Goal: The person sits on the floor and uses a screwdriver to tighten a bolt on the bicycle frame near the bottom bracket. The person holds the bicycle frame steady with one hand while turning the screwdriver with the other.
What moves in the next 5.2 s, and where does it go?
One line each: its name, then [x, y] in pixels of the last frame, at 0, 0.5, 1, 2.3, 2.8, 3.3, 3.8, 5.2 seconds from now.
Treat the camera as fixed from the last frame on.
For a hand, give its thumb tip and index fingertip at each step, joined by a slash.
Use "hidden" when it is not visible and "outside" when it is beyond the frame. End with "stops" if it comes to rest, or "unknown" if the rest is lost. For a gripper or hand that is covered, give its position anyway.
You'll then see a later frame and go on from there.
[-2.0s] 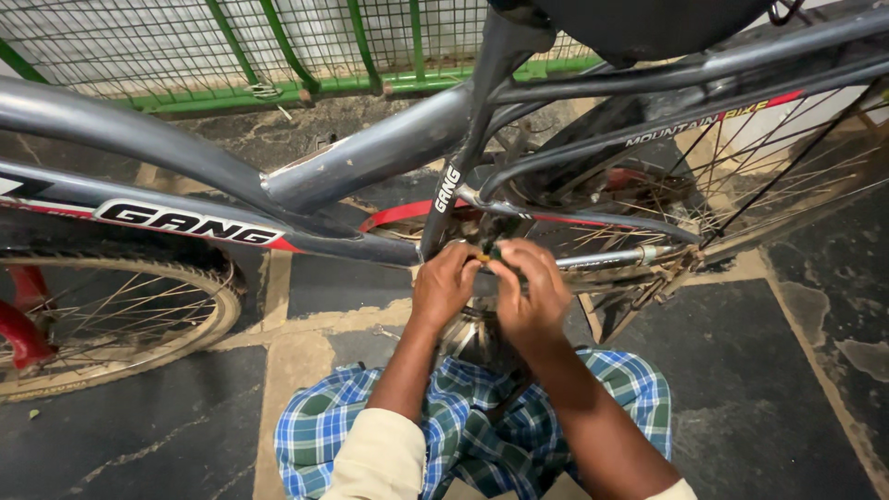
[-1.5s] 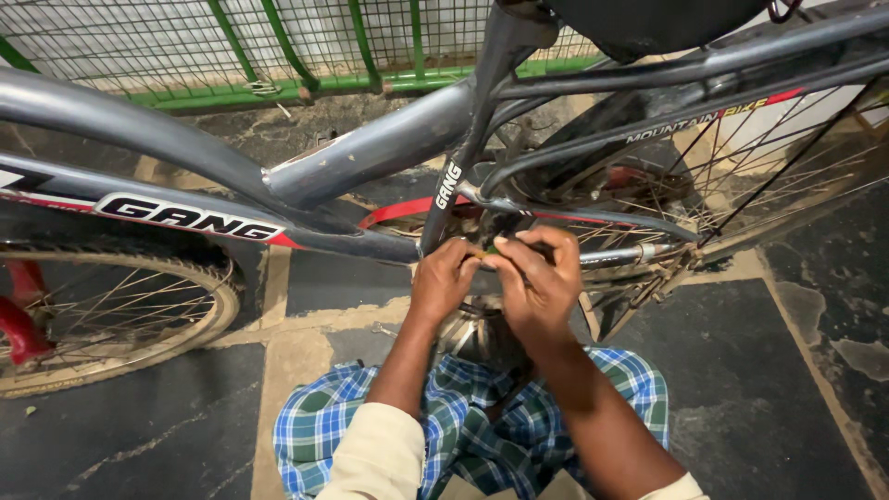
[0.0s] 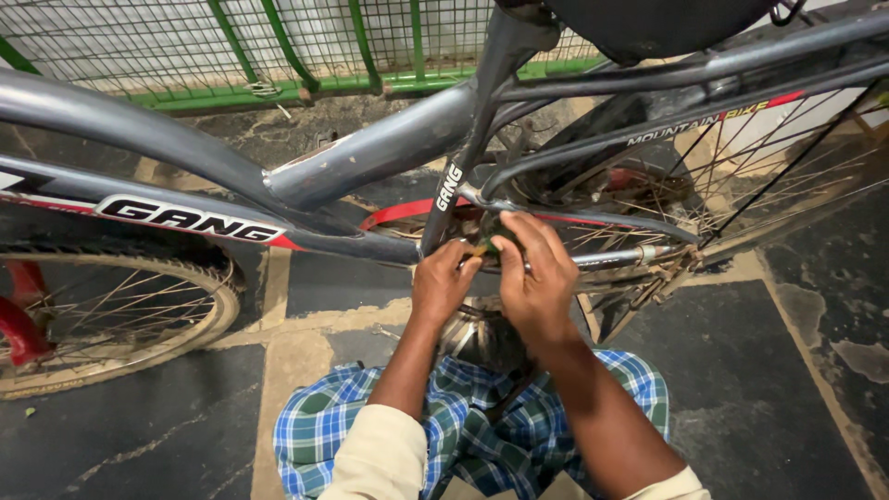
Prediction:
right hand: [502, 238]/[509, 216] [497, 227]/[501, 201] [491, 247]/[494, 231] [485, 243]/[500, 216] [487, 274]/[500, 264] [511, 237]/[518, 206] [491, 236]/[499, 211] [488, 244]/[488, 214]

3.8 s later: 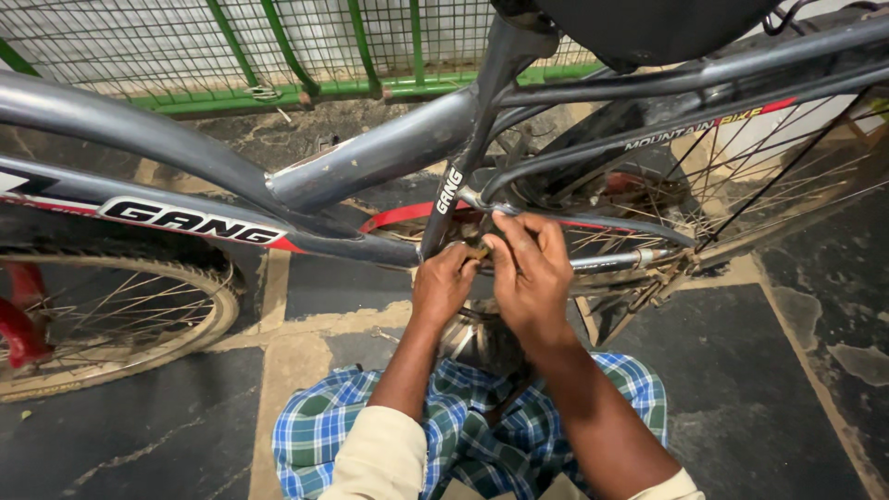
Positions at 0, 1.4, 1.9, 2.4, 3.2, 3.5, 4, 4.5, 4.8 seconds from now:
green-handled screwdriver with yellow shaft: [486, 249] [486, 241] hidden hidden [480, 247] [485, 251] [493, 264] [505, 248] [506, 249]
right hand: [490, 238]/[499, 214] [488, 246]/[488, 217] [472, 250]/[480, 225] [475, 258]/[474, 232] [489, 233]/[495, 207] [497, 252]/[497, 231] [498, 277]/[501, 265] [510, 242]/[526, 218] [506, 242]/[530, 223]

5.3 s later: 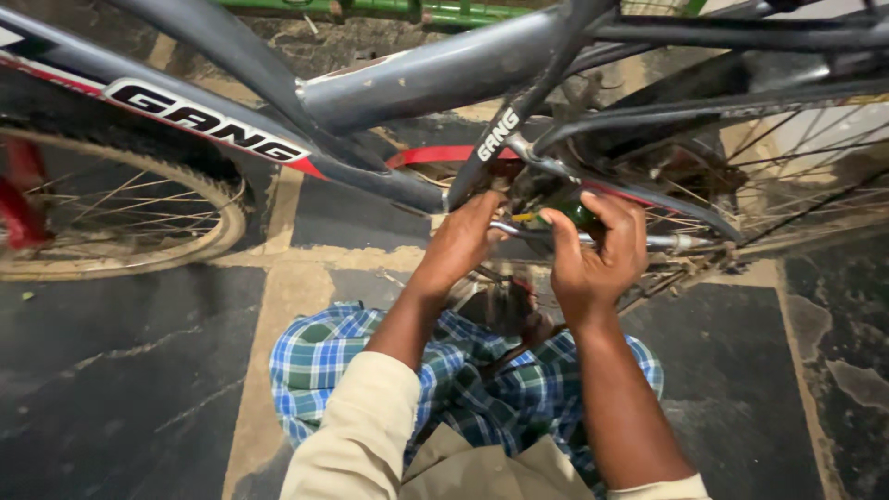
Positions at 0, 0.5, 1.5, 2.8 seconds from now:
green-handled screwdriver with yellow shaft: [558, 215] [550, 221] [536, 246] [541, 207]
left hand: [505, 236]/[501, 202] [500, 238]/[495, 194] [500, 231]/[492, 193] [481, 217]/[496, 188]
right hand: [549, 212]/[586, 202] [551, 215]/[587, 211] [530, 254]/[568, 257] [556, 206]/[575, 190]

